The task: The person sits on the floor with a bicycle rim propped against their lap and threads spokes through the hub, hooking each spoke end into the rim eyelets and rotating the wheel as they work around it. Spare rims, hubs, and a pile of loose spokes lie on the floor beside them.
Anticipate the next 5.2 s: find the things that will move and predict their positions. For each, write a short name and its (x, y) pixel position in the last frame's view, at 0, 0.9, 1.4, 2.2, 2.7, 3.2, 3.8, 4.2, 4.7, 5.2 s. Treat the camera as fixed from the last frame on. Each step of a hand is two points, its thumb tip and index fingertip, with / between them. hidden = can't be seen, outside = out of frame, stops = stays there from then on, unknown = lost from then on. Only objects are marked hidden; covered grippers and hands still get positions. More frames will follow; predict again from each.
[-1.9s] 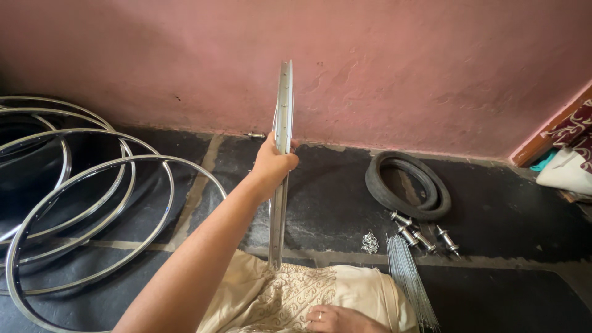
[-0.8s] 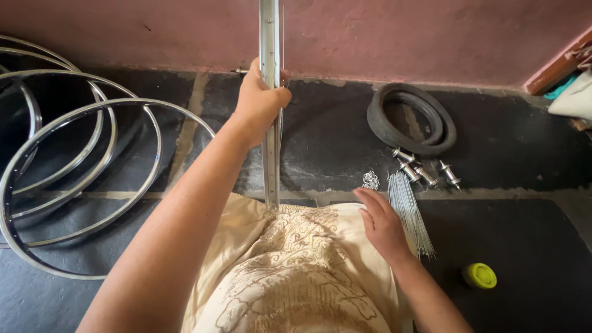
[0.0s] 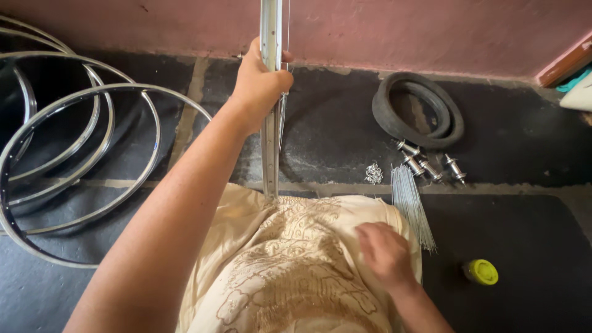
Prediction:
silver spoked bicycle wheel: (272, 88) (280, 82) (275, 83) (269, 97) (289, 118) (283, 126) (276, 123) (270, 124) stops
small metal spoke nipple: hidden hidden hidden hidden hidden hidden (344, 199) (320, 173) hidden hidden
left hand: (285, 83)/(282, 55) (295, 93)/(296, 61) (291, 95)/(291, 67) (316, 154)/(310, 132) (318, 156)/(326, 153) (311, 165)/(312, 170) (301, 163)/(304, 164) (296, 162)/(304, 162) stops
right hand: (356, 234)/(358, 230) (304, 210)/(309, 212) (292, 210)/(295, 210) (299, 222)/(297, 216) (292, 244)/(297, 241) (291, 260)/(294, 254) (345, 209)/(343, 198) (318, 176)/(323, 165) (303, 168)/(302, 153) (303, 167)/(303, 152)

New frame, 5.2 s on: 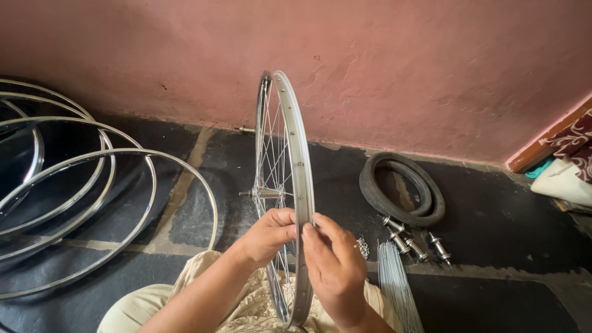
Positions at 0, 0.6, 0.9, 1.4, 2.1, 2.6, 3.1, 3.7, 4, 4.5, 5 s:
silver spoked bicycle wheel: (279, 194) (281, 192) (280, 192) (278, 194) (275, 196) (274, 199) (276, 197) (275, 198) (276, 198) (274, 197) (237, 185)
left hand: (299, 230)/(308, 227) (303, 224)/(309, 223) (299, 226)/(307, 225) (297, 231)/(304, 227) (295, 234)/(304, 231) (295, 230)/(303, 240) (297, 233)/(305, 239) (295, 236)/(308, 240) (296, 238)/(303, 237) (289, 222)/(304, 219) (199, 223)/(211, 187)
right hand: (306, 238)/(308, 224) (310, 238)/(314, 225) (306, 237)/(311, 227) (308, 248)/(308, 233) (318, 328)/(318, 310) outside (327, 323)/(340, 299) (283, 317)/(306, 297) (283, 313)/(303, 297) (287, 297)/(296, 275) (237, 324)/(237, 291)

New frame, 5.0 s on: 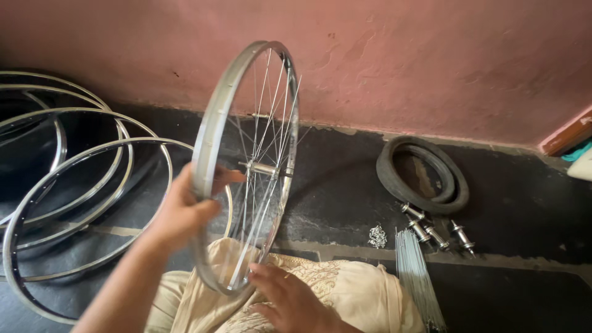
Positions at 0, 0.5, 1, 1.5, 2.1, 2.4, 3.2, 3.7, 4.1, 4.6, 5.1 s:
silver spoked bicycle wheel: (253, 168) (252, 167) (252, 167) (254, 170) (254, 174) (257, 180) (260, 179) (253, 184) (247, 181) (261, 163) (261, 154)
thin steel spoke: hidden (302, 158) (322, 131) (323, 148) hidden hidden (248, 184) hidden hidden hidden (238, 170)
left hand: (215, 208)/(226, 171) (179, 205)/(192, 173) (182, 218)/(199, 183) (191, 222)/(207, 186) (213, 233)/(223, 198) (218, 244)/(229, 206) (221, 279)/(216, 243) (215, 239)/(232, 199) (197, 291)/(213, 242) (202, 236)/(218, 183) (199, 211)/(218, 161)
right hand: (256, 308)/(255, 276) (297, 194)/(297, 188) (291, 159)/(293, 156) (302, 156)/(310, 148) (263, 177)/(252, 159) (253, 178)/(241, 160) (262, 181)/(258, 175) (242, 207)/(240, 202) (256, 222)/(254, 212) (365, 240)/(373, 237) (370, 242)/(377, 242)

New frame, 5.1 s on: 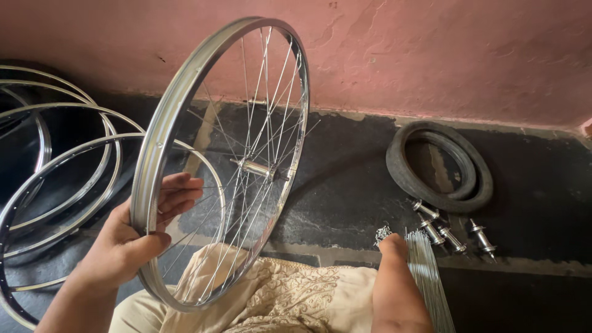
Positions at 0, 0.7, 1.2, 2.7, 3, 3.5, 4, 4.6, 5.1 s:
silver spoked bicycle wheel: (239, 166) (252, 187) (247, 209) (280, 203) (276, 203) (269, 217) (267, 216) stops
small metal spoke nipple: hidden hidden outside outside outside (318, 279) hidden hidden hidden
left hand: (162, 243)/(185, 178) (266, 260)/(267, 223) (296, 319)/(298, 279) (310, 258)/(310, 266) (306, 254)/(309, 257) (307, 250)/(315, 248) (312, 248)/(319, 243) (306, 244)/(313, 243) (302, 243)/(313, 239)
right hand: (379, 242)/(387, 241) (319, 300)/(310, 296) outside outside outside/(326, 332) (325, 282)/(327, 278) (316, 277)/(315, 273) (310, 275)/(309, 270) (304, 281)/(301, 273)

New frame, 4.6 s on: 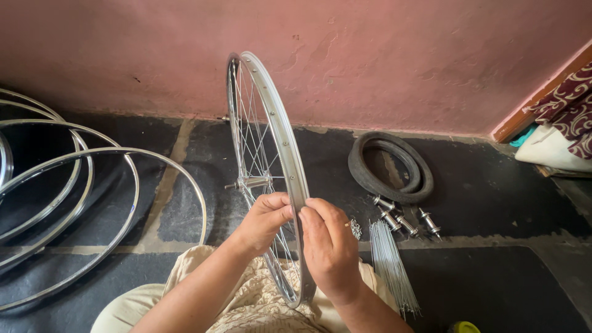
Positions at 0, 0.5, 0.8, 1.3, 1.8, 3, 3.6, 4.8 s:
silver spoked bicycle wheel: (265, 182) (264, 181) (261, 182) (262, 182) (262, 181) (262, 182) (267, 180) (235, 181)
left hand: (295, 210)/(300, 210) (292, 209)/(300, 206) (290, 216)/(298, 209) (293, 215)/(305, 208) (290, 216)/(299, 216) (289, 218)/(297, 222) (290, 228)/(296, 226) (231, 256)/(230, 218)
right hand: (304, 216)/(305, 206) (300, 219)/(300, 207) (298, 226)/(297, 212) (304, 234)/(299, 216) (290, 280)/(309, 249) (287, 292)/(311, 258) (281, 297)/(310, 271) (236, 315)/(239, 263)

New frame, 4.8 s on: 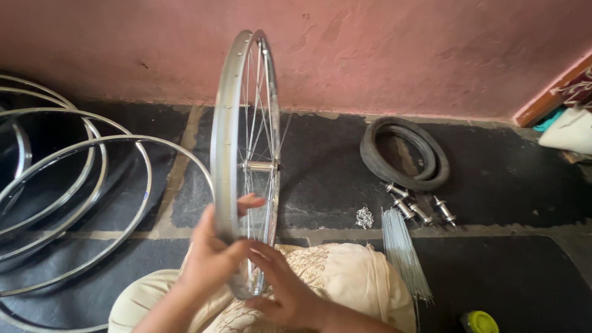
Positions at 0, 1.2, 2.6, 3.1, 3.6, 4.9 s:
silver spoked bicycle wheel: (250, 166) (257, 170) (264, 179) (255, 184) (248, 185) (243, 171)
thin steel spoke: hidden (252, 183) (253, 172) (243, 183) (232, 213) hidden
left hand: (247, 242)/(246, 204) (201, 251)/(212, 213) (207, 272)/(219, 238) (222, 231)/(203, 185) (206, 267)/(215, 224) (183, 242)/(197, 225)
right hand: (253, 298)/(255, 248) (251, 194)/(233, 185) (259, 171)/(255, 166) (247, 186)/(248, 180) (230, 226)/(229, 217) (368, 217)/(369, 218)

